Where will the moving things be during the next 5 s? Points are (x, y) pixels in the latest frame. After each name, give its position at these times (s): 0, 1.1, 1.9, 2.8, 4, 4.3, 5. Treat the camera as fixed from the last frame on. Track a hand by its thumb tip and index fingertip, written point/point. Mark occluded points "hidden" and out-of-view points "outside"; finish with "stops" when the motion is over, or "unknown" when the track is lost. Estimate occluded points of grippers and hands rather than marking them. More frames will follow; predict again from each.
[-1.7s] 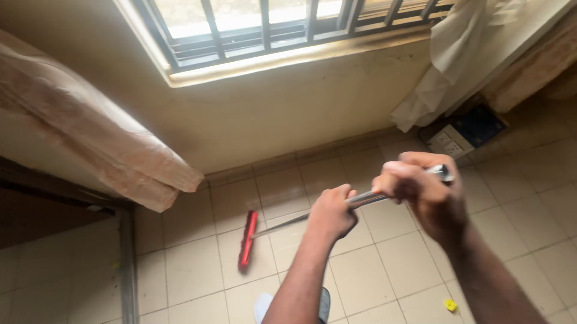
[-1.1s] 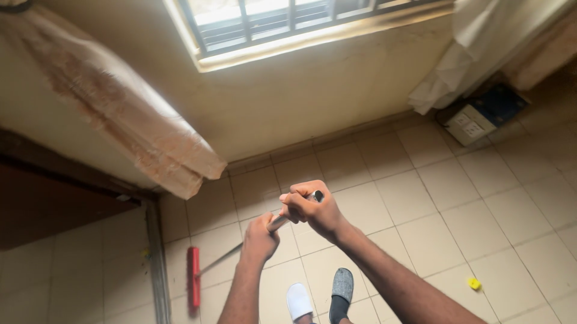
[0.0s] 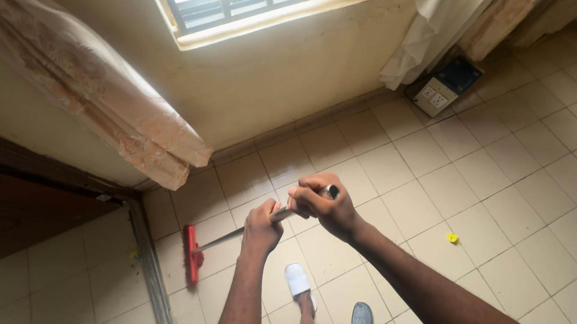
red broom with metal handle: (240, 232) outside outside outside (565, 288) outside outside
left hand: (280, 204)/(275, 214) (471, 317)/(488, 320) (393, 309)/(402, 304) (347, 272)/(344, 279) (468, 282)/(474, 290) (446, 282)/(445, 283) outside
right hand: (294, 192)/(313, 209) outside outside (397, 293)/(421, 314) outside outside outside

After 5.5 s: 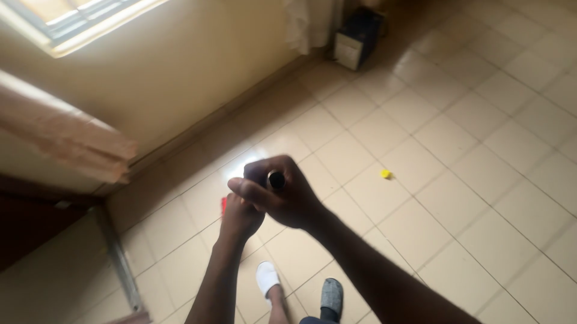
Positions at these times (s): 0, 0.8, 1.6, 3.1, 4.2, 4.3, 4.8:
red broom with metal handle: (231, 203) (243, 239) outside outside outside outside outside
left hand: (260, 197)/(262, 199) (278, 201)/(284, 196) (156, 319)/(167, 311) outside outside outside outside
right hand: (236, 187)/(254, 203) (268, 176)/(285, 193) outside outside outside outside outside

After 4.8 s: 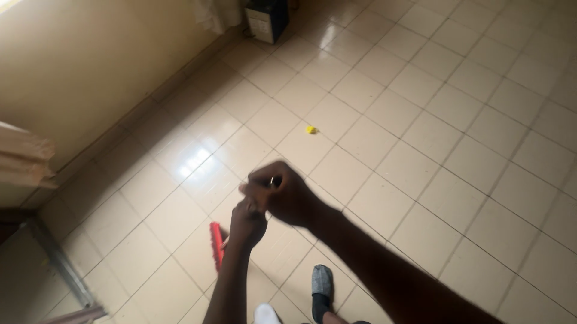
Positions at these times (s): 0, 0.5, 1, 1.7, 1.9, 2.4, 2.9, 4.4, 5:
red broom with metal handle: (226, 241) (251, 207) outside outside outside outside outside outside outside
left hand: (259, 202)/(261, 206) (264, 196)/(272, 199) (196, 323)/(203, 314) outside outside outside outside outside outside
right hand: (248, 186)/(260, 195) (205, 198)/(242, 221) outside outside outside outside outside outside outside

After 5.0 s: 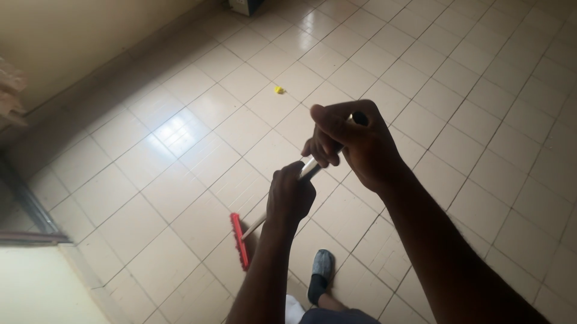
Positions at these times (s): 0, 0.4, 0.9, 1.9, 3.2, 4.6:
red broom with metal handle: (262, 220) (237, 266) (294, 274) (546, 228) (461, 152) (377, 161)
left hand: (299, 179)/(305, 174) (276, 237)/(280, 233) (315, 251)/(323, 246) (493, 221)/(502, 223) (430, 157)/(437, 158) (385, 150)/(393, 140)
right hand: (318, 114)/(333, 153) (313, 198)/(321, 225) (359, 228)/(374, 253) outside (514, 108)/(544, 130) (447, 103)/(469, 119)

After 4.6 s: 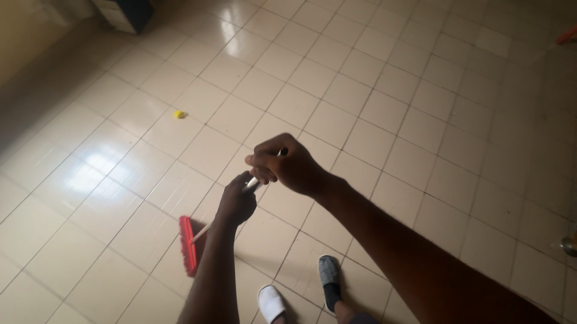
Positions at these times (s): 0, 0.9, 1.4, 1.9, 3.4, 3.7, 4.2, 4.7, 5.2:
red broom with metal handle: (209, 227) (308, 182) (301, 252) (424, 209) (447, 292) (501, 201) (415, 295) (354, 245) (418, 161)
left hand: (247, 193)/(256, 179) (294, 191)/(301, 187) (301, 214)/(304, 206) (385, 202)/(388, 195) (422, 232)/(427, 220) (453, 189)/(460, 182) (379, 229)/(379, 221) (346, 219)/(345, 209) (412, 126)/(417, 114)
right hand: (249, 159)/(272, 175) (327, 146)/(345, 159) (326, 176)/(348, 183) (478, 201)/(506, 211) (516, 236)/(550, 249) outside (477, 201)/(480, 224) (393, 187)/(415, 198) (485, 73)/(507, 87)

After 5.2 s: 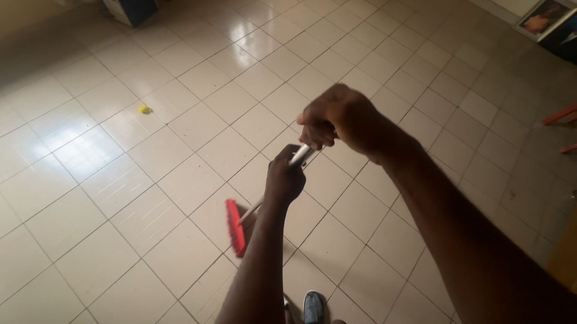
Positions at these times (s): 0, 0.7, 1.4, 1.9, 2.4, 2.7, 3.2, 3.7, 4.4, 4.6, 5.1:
red broom with metal handle: (261, 202) (165, 282) (227, 319) (389, 294) outside outside outside outside outside outside outside
left hand: (293, 165)/(300, 153) (208, 226)/(213, 219) (254, 272)/(262, 262) (358, 278)/(369, 270) outside (326, 310)/(329, 298) outside outside outside outside outside
right hand: (312, 118)/(329, 139) (201, 180)/(222, 197) (274, 252)/(299, 273) (451, 314)/(466, 320) outside outside outside outside outside outside outside

